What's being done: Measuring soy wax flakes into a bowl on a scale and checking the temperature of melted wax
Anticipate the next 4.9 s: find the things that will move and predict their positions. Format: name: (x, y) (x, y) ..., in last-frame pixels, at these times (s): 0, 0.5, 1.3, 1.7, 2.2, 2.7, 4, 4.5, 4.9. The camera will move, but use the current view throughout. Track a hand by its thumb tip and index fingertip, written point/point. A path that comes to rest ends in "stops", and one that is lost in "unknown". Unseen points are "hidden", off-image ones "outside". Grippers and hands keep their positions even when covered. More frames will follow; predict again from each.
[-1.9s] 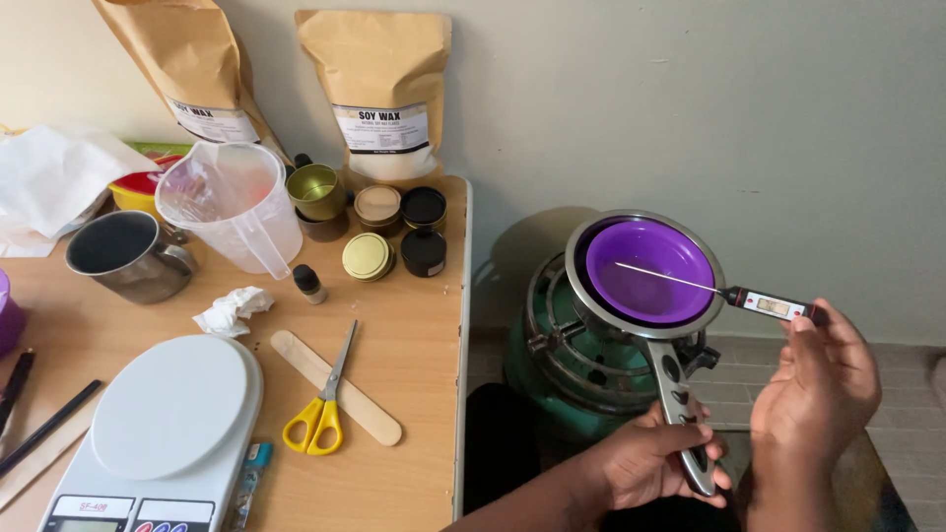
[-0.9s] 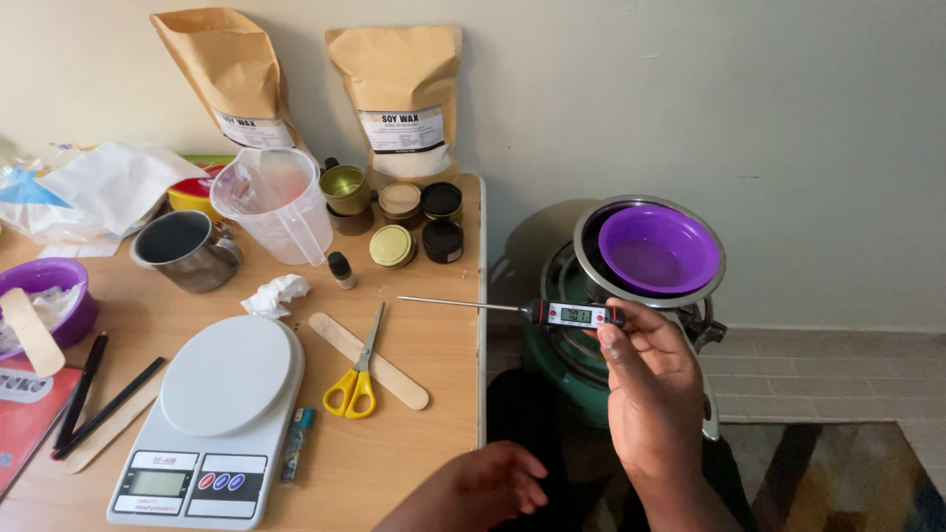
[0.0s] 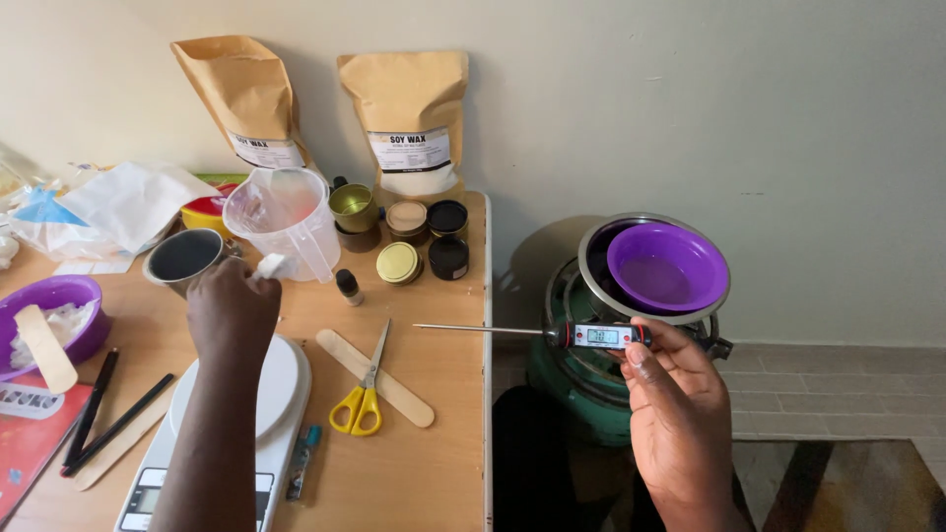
digital probe thermometer: (579, 335) (597, 321) (558, 351) (549, 365) (546, 367) (562, 365) (516, 376) (481, 361) (418, 364)
crumpled white tissue: (269, 267) (523, 367) (505, 349) (488, 352) (440, 337) (386, 335) (416, 332) (200, 294) (207, 307)
left hand: (256, 286)/(251, 296) (528, 382)/(525, 368) (519, 363)/(507, 343) (497, 353)/(503, 344) (456, 344)/(448, 331) (405, 330)/(393, 325) (422, 332)/(406, 323) (212, 290)/(198, 287) (234, 297)/(186, 302)
right hand: (636, 352)/(639, 320) (648, 341)/(652, 315) (595, 369)/(595, 344) (582, 381)/(576, 358) (581, 385)/(577, 363) (598, 381)/(593, 355) (545, 396)/(543, 373) (506, 375)/(506, 362) (434, 392)/(438, 372)

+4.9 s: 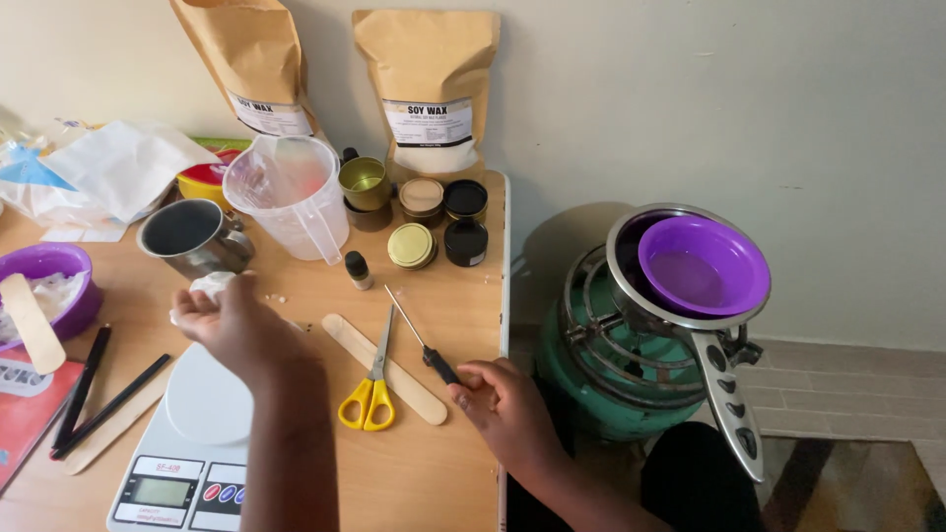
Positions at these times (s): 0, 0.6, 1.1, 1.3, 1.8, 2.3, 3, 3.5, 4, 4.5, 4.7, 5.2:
purple bowl for melted wax: (704, 266) (704, 266) (704, 266) (704, 266) (703, 258) (703, 251) (701, 248) (700, 240) (708, 240) (677, 243) (630, 253) (524, 312)
left hand: (239, 283)/(186, 286) (586, 276)/(581, 255) (625, 282)/(624, 266) (641, 279)/(638, 269) (640, 266)/(636, 260) (668, 250)/(648, 263) (657, 258)/(645, 260) (668, 250)/(651, 254) (705, 232)/(685, 251) (654, 256)/(648, 265) (607, 264)/(599, 265) (484, 320)/(471, 358)
right hand: (452, 393)/(457, 371) (759, 368)/(743, 346) (716, 302)/(706, 287) (696, 293)/(690, 283) (676, 297)/(670, 291) (671, 296)/(679, 293) (684, 288)/(704, 297) (707, 289)/(714, 290) (713, 292)/(716, 288) (782, 231)/(760, 228) (727, 253)/(707, 250) (599, 309)/(593, 307)

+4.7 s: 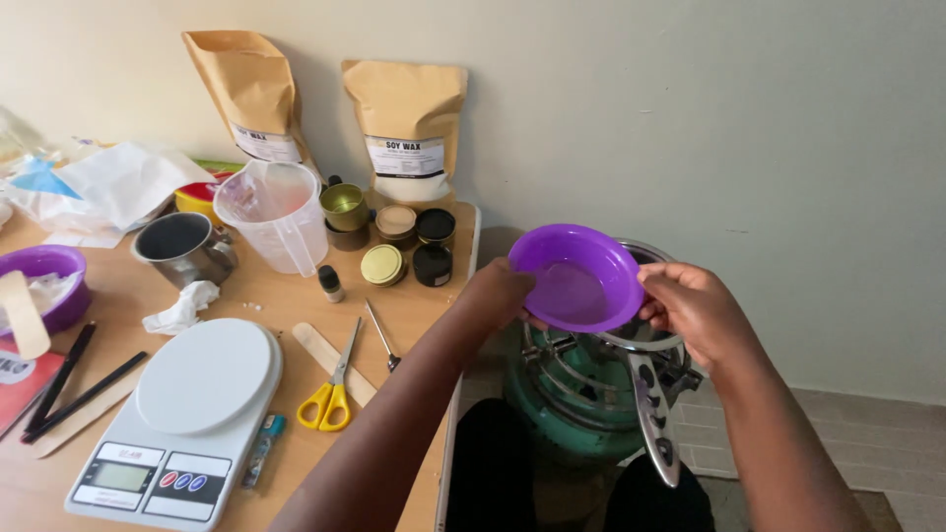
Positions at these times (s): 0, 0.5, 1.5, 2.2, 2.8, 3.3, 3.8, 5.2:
digital probe thermometer: (390, 358) (390, 358) (390, 358) (405, 378) (353, 351) (351, 346) (363, 338) (317, 328)
purple bowl for melted wax: (575, 278) (468, 328) (367, 486) (364, 457) stops
wooden craft stick: (337, 366) (337, 366) (337, 366) (337, 366) (363, 390) (357, 391) (351, 390) (289, 322)
left hand: (544, 283)/(542, 286) (416, 319)/(411, 357) (289, 442)/(276, 498) (334, 375)/(351, 371) (306, 347)/(312, 303) (326, 352)/(328, 326) (330, 345)/(333, 319) (322, 334)/(325, 316)
right hand: (647, 278)/(634, 275) (535, 323)/(533, 322) (442, 509)/(436, 495) (411, 410)/(420, 389) (352, 356)/(350, 343) (347, 398)/(347, 326) (335, 394)/(346, 316) (411, 218)/(433, 202)

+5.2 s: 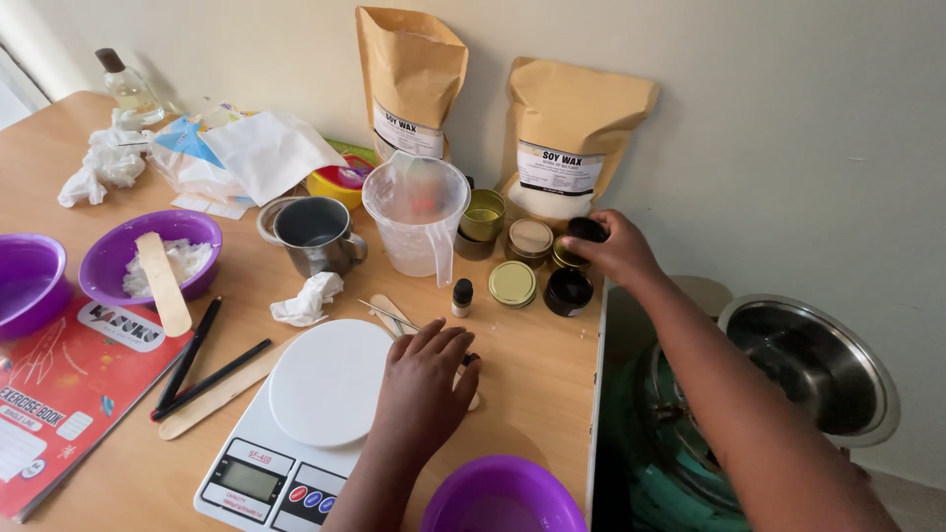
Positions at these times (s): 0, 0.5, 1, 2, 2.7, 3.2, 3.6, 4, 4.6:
open gold candle tin: (482, 213) (482, 213) (482, 213) (484, 212) (525, 228) (541, 373) (542, 381) (552, 383) (508, 384)
black tin lid: (587, 231) (569, 246) hidden hidden hidden (578, 247) stops
left hand: (473, 362)/(473, 340) (475, 364)/(473, 341) (474, 363)/(471, 342) (476, 367)/(475, 344) (482, 365)/(480, 339) (490, 397)/(506, 350) (497, 388)/(507, 352) (503, 395)/(512, 352) (478, 385)/(511, 347)
right hand: (564, 241)/(583, 226) (566, 223)/(585, 217) (549, 222)/(551, 218) (483, 243)/(489, 175) (550, 236)/(543, 233) (544, 405)/(571, 352) (553, 416)/(581, 364) (548, 415)/(584, 358) (568, 456)/(601, 396)

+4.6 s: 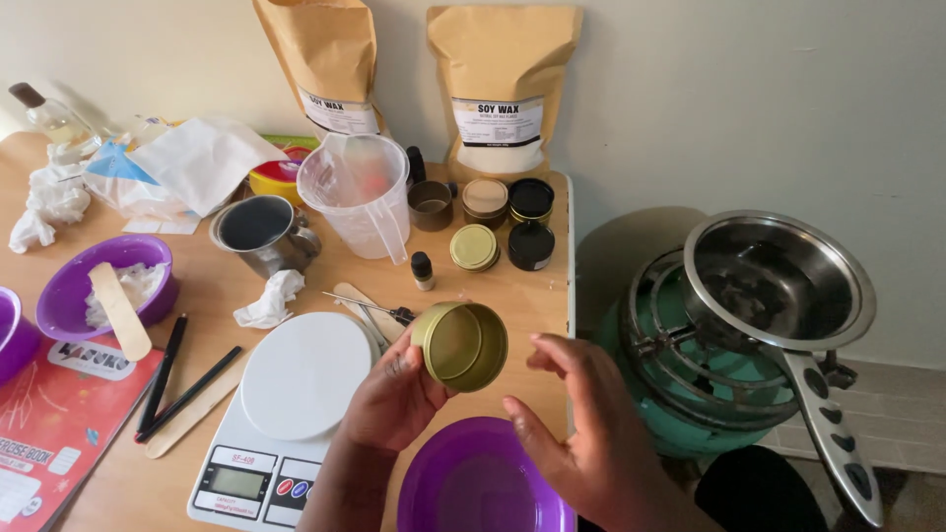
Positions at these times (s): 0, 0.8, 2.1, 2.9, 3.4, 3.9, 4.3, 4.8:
purple bowl for melted wax: (480, 482) (480, 482) (480, 482) (480, 482) (480, 482) (484, 501) (483, 510) (523, 489)
open gold candle tin: (461, 346) (491, 367) (441, 367) (519, 341) (508, 372) stops
left hand: (418, 353)/(457, 309) (464, 357)/(493, 345) (404, 338)/(481, 336) (365, 308)/(427, 292) (346, 318)/(388, 296) (395, 488)/(396, 467) (397, 514)/(407, 484) (425, 505)/(429, 457)
right hand: (511, 406)/(534, 343) (508, 418)/(509, 401) (596, 364)/(631, 298) (514, 376)/(546, 305) (519, 401)/(544, 326) (563, 463)/(552, 454) (559, 473)/(556, 473) (609, 446)/(595, 426)

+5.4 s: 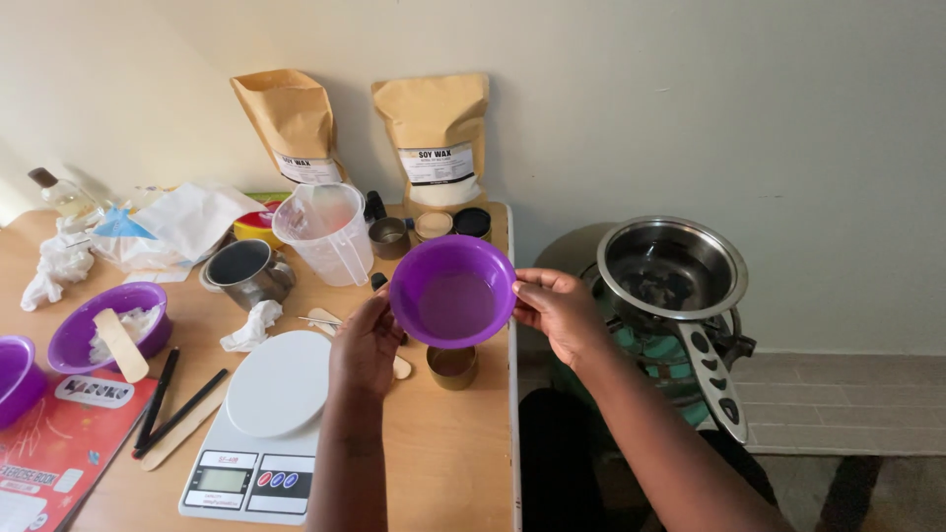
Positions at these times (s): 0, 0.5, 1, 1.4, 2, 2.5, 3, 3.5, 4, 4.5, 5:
left hand: (387, 296)/(395, 284) (375, 313)/(379, 297) (393, 307)/(391, 297) (393, 306)/(389, 295) (391, 306)/(389, 296) (389, 305)/(386, 296) (387, 307)/(386, 298) (386, 308)/(384, 300) stops
right hand: (509, 285)/(508, 276) (490, 282)/(491, 269) (502, 285)/(503, 272) (507, 289)/(510, 274) (503, 289)/(506, 274) stops

